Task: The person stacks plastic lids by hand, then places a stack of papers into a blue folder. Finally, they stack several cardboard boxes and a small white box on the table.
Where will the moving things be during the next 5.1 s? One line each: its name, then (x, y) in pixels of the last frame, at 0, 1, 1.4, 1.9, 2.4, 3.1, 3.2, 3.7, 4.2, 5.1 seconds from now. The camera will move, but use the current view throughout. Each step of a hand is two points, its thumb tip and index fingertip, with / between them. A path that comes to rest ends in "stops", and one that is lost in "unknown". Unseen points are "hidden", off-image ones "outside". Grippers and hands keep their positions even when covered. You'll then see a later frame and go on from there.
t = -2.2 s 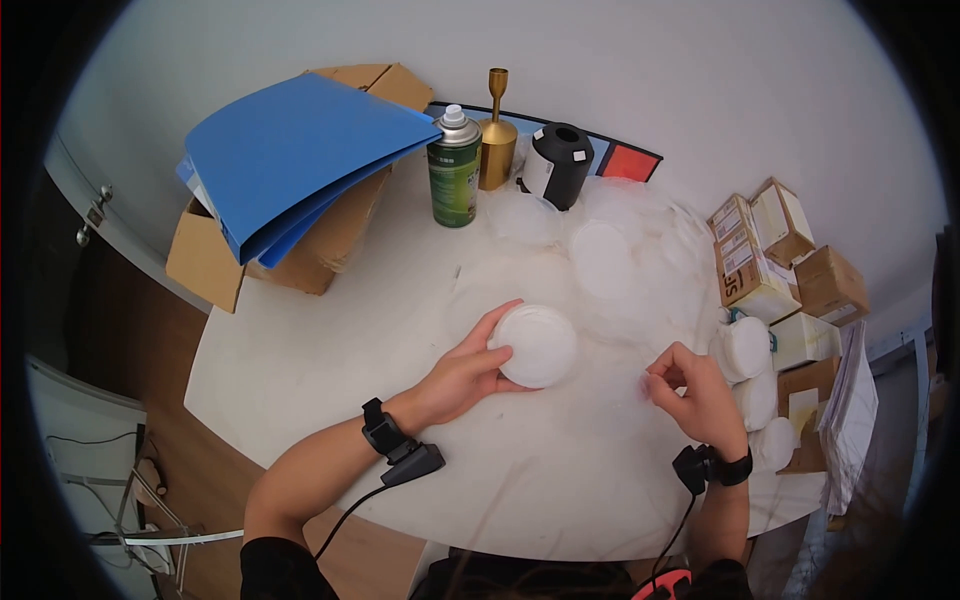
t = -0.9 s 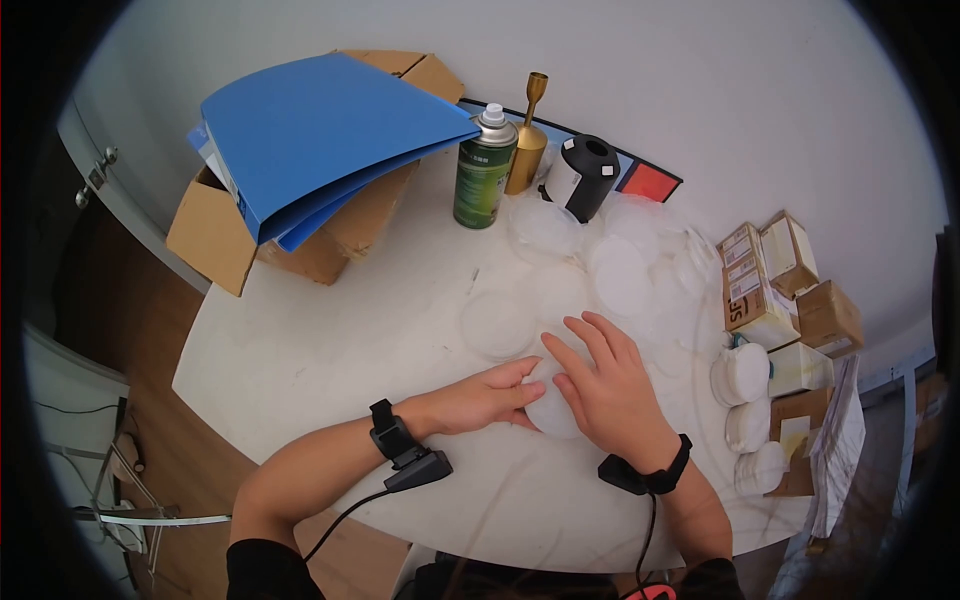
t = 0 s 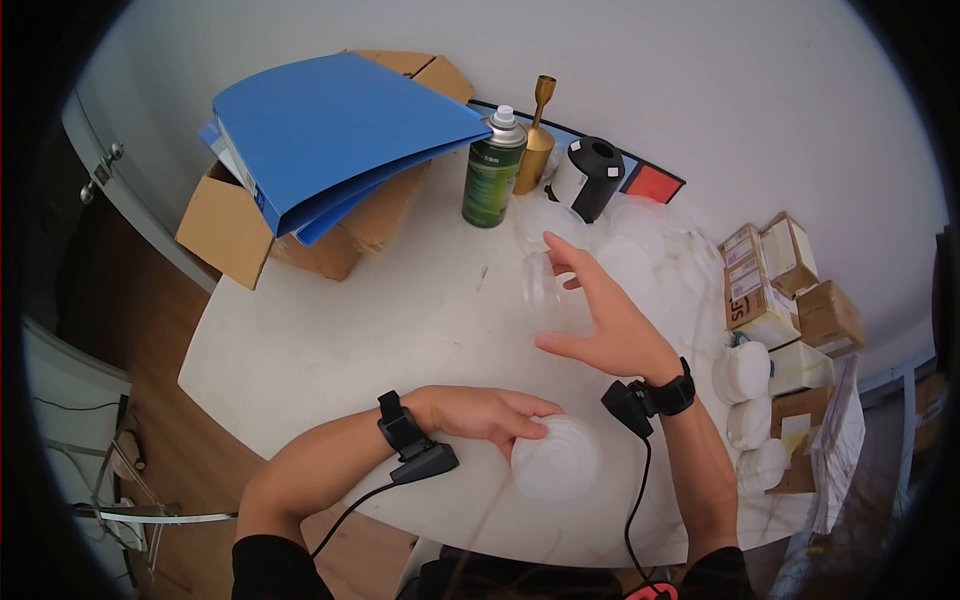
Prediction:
stack of white plastic lids: (555, 459) (571, 399) (567, 372) (575, 396) (570, 402) (575, 400) (575, 400) (541, 333) (555, 347) (550, 341)
translucent plastic lid: (542, 289) (678, 335) (604, 379) (581, 394) (573, 402) (577, 400) (577, 400) hidden hidden hidden
translucent plastic lid: hidden hidden hidden hidden hidden hidden hidden (613, 360) (622, 345) (580, 337)
left hand: (550, 431)/(572, 434) (554, 372)/(576, 369) (539, 338)/(572, 339) (541, 347)/(578, 359) (542, 343)/(579, 370) (550, 355)/(580, 370) (555, 369)/(577, 374) (509, 311)/(541, 306) (525, 324)/(545, 321) (514, 322)/(543, 305)
right hand: (539, 344)/(547, 240) (655, 374)/(697, 299) (583, 429)/(631, 380) (578, 445)/(582, 402) (580, 450)/(572, 400) (589, 445)/(577, 393) (587, 446)/(575, 394) (642, 376)/(655, 350) (642, 350)/(651, 333) (581, 364)/(595, 372)

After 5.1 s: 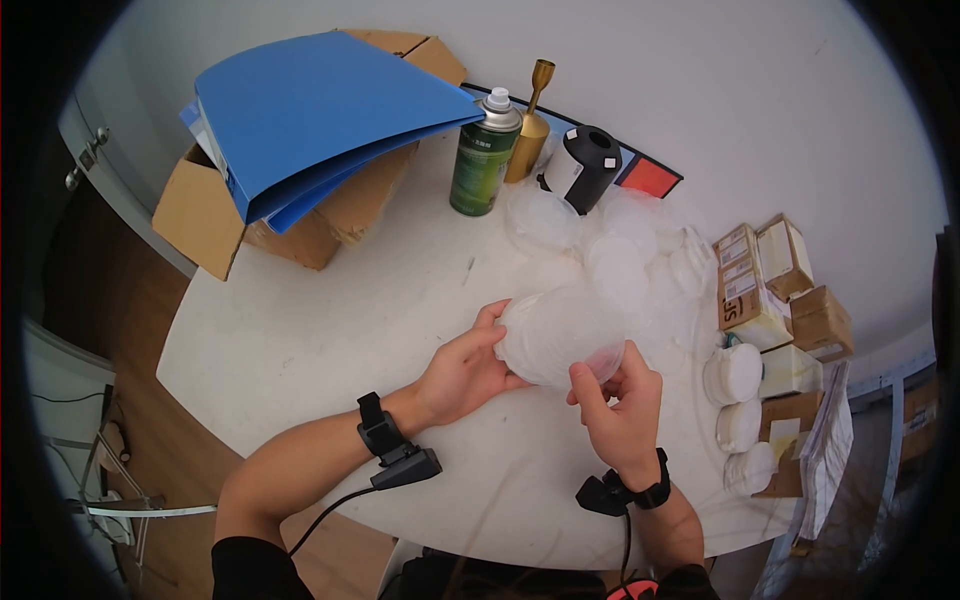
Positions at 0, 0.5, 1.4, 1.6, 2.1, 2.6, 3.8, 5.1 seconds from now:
stack of white plastic lids: (540, 340) (543, 342) (537, 324) (511, 298) (520, 305) (529, 307) (546, 336) (544, 329)
translucent plastic lid: (573, 337) (548, 335) (535, 323) hidden hidden hidden hidden hidden
translucent plastic lid: hidden hidden (566, 365) (565, 360) (554, 390) (576, 392) (553, 333) hidden
left hand: (502, 320)/(533, 302) (496, 311)/(539, 296) (509, 315)/(523, 299) (487, 300)/(497, 280) (496, 304)/(506, 286) (496, 326)/(513, 284) (522, 333)/(530, 297) (523, 332)/(534, 307)
right hand: (573, 367)/(588, 376) (550, 373)/(555, 375) (601, 352)/(618, 358) (599, 381)/(604, 375) (584, 405)/(591, 398) (610, 382)/(617, 382) (592, 343)/(609, 349) (656, 385)/(662, 386)

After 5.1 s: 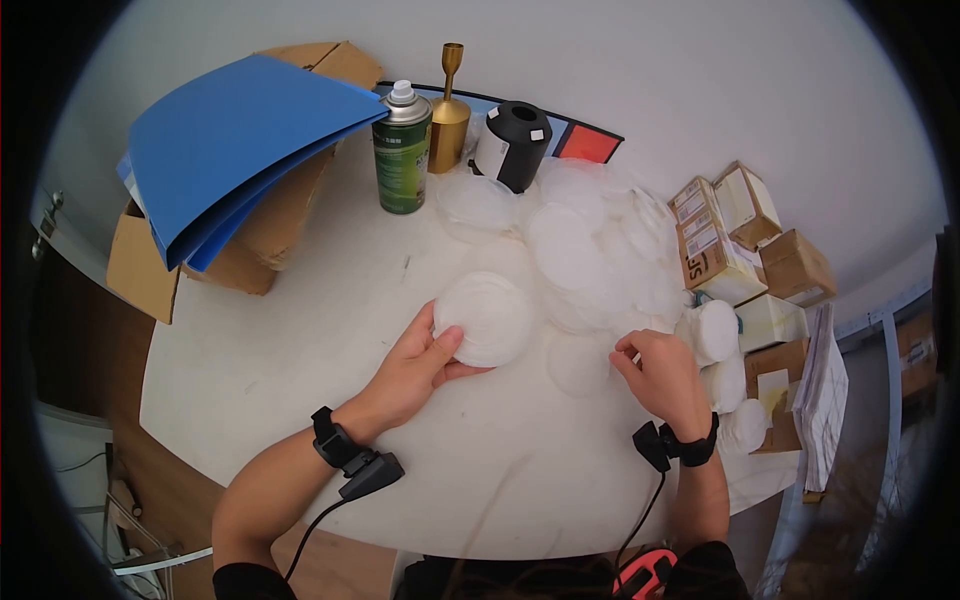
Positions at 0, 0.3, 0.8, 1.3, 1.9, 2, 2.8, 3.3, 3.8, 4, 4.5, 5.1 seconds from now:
stack of white plastic lids: (483, 318) (482, 321) (477, 314) (476, 311) (482, 317) (481, 317) (472, 309) (417, 256) (417, 257) (401, 251) (426, 263) (456, 295)
translucent plastic lid: (581, 363) (582, 390) (591, 325) (542, 382) (490, 321) (484, 316) (472, 308) hidden hidden hidden hidden hidden
translucent plastic lid: hidden hidden hidden hidden hidden hidden hidden (503, 271) (503, 272) (484, 342) (466, 366) (479, 290)
left hand: (459, 325)/(472, 296) (455, 321)/(470, 291) (459, 326)/(461, 289) (453, 321)/(461, 286) (448, 358)/(465, 285) (449, 357)/(466, 286) (452, 318)/(457, 282) (399, 267)/(411, 246) (396, 270)/(408, 243) (382, 274)/(393, 237) (402, 288)/(416, 246) (428, 356)/(439, 259)
right hand: (618, 358)/(626, 358) (608, 366)/(613, 365) (609, 361)/(619, 352) (582, 361)/(587, 361) (541, 311)/(556, 314) (530, 305)/(545, 307) (503, 293)/(525, 255) (533, 295)/(534, 277) (545, 295)/(541, 290) (512, 357)/(519, 348) (506, 346)/(522, 344) (522, 301)/(541, 307)

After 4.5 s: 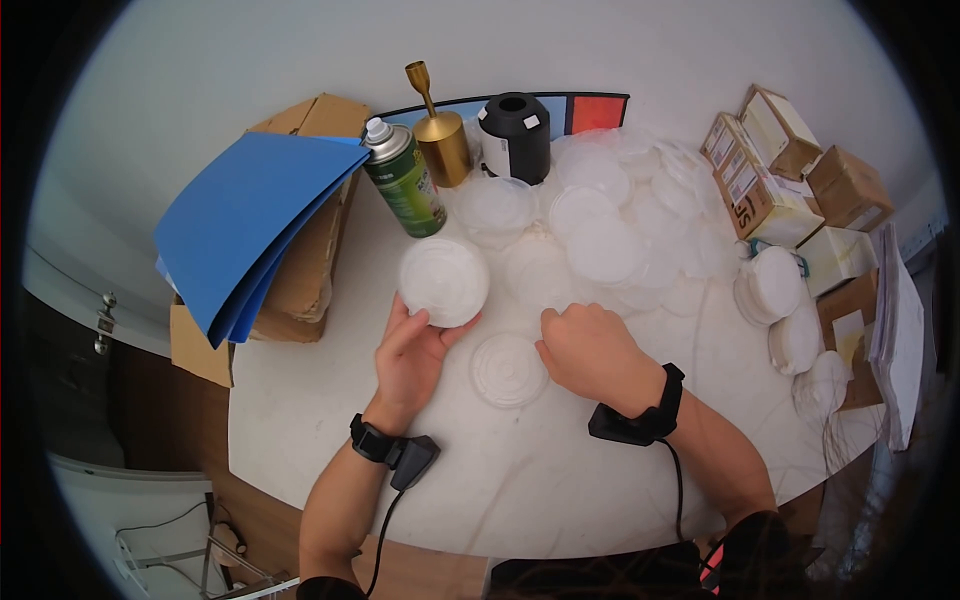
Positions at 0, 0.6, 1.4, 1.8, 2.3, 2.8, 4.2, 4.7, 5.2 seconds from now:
stack of white plastic lids: (444, 280) (477, 305) (484, 306) (432, 279) (434, 285) (449, 292) (437, 281) (432, 283) (462, 293)
translucent plastic lid: (509, 369) (488, 299) (484, 305) hidden hidden hidden hidden hidden hidden
translucent plastic lid: (540, 270) hidden hidden (535, 271) (512, 352) (516, 356) hidden hidden hidden
translucent plastic lid: hidden hidden hidden hidden (522, 277) (522, 277) (522, 281) (527, 327) (506, 301)
left hand: (422, 310)/(434, 265) (457, 369)/(457, 273) (460, 319)/(480, 291) (410, 291)/(433, 272) (391, 293)/(430, 267) (411, 293)/(444, 278) (415, 294)/(435, 276) (405, 299)/(429, 269) (415, 303)/(458, 278)
right hand: (545, 343)/(561, 338) (534, 299)/(554, 302) (522, 315)/(539, 317) (557, 310)/(561, 299) (532, 371)/(547, 362) (553, 338)/(566, 337) (547, 317)/(545, 312) (569, 314)/(586, 318) (561, 296)/(573, 293)

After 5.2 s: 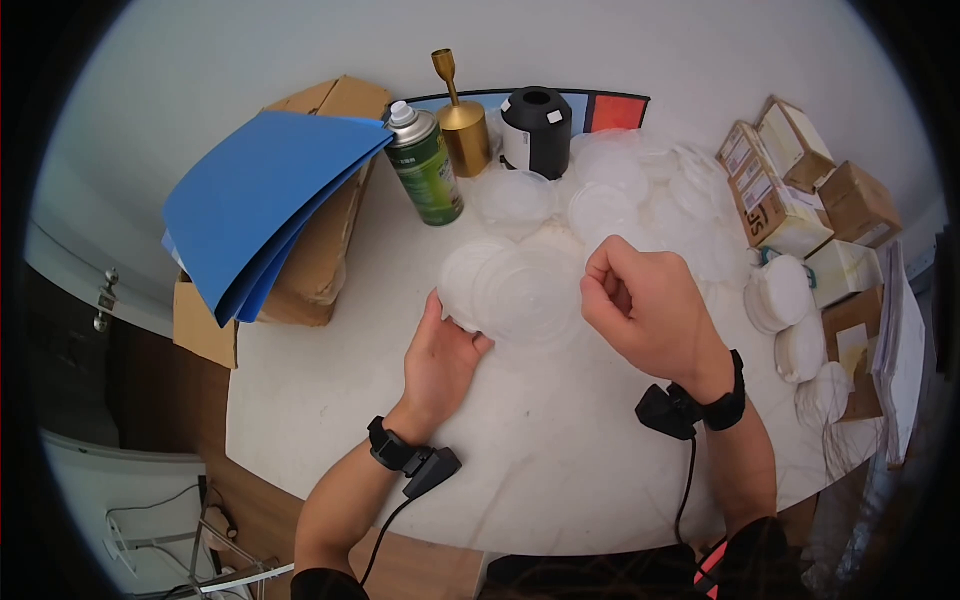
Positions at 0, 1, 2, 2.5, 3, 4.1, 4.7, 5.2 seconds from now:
stack of white plastic lids: (482, 285) (504, 299) (519, 325) (499, 322) (497, 338) (536, 261) stops
translucent plastic lid: (530, 294) (508, 297) hidden hidden hidden hidden hidden hidden
translucent plastic lid: hidden hidden hidden (618, 264) (618, 264) (652, 259) (633, 237) (614, 242)
left hand: (433, 292)/(477, 270) (482, 314)/(483, 280) (505, 335)/(511, 298) (479, 327)/(500, 292) (470, 335)/(504, 301) (511, 270)/(530, 233) (506, 267)/(522, 231) (507, 265)/(522, 231)
right hand: (587, 292)/(599, 290) (553, 295)/(572, 290) (524, 314)/(533, 255) (644, 252)/(657, 210) (626, 253)/(624, 223) (655, 233)/(652, 226) (656, 212)/(639, 204) (636, 225)/(622, 205)

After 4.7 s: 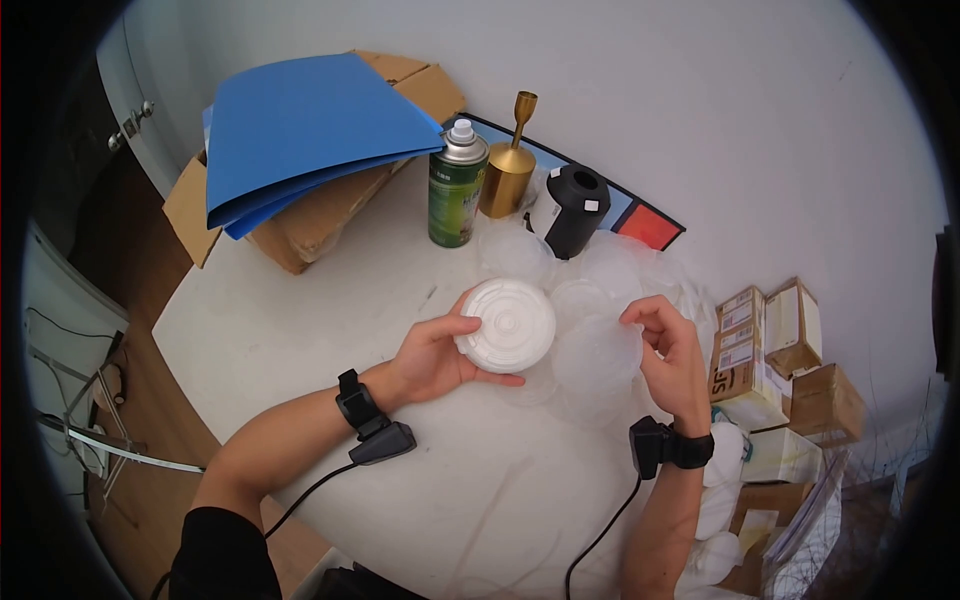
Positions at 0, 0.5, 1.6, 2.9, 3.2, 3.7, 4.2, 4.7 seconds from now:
translucent plastic lid: (598, 354) (582, 346) (585, 361) (601, 380) (590, 374) (594, 359) (614, 350) (582, 340)
left hand: (477, 318)/(509, 292) (479, 317)/(509, 292) (482, 317)/(518, 305) (480, 307)/(519, 300) (479, 312)/(516, 301) (478, 310)/(520, 305) (469, 297)/(518, 302) (466, 298)/(525, 311)
right hand: (633, 337)/(622, 323) (611, 338)/(607, 315) (615, 337)/(619, 334) (639, 363)/(643, 358) (623, 361)/(624, 357) (624, 335)/(628, 330) (654, 322)/(654, 312) (620, 331)/(615, 316)

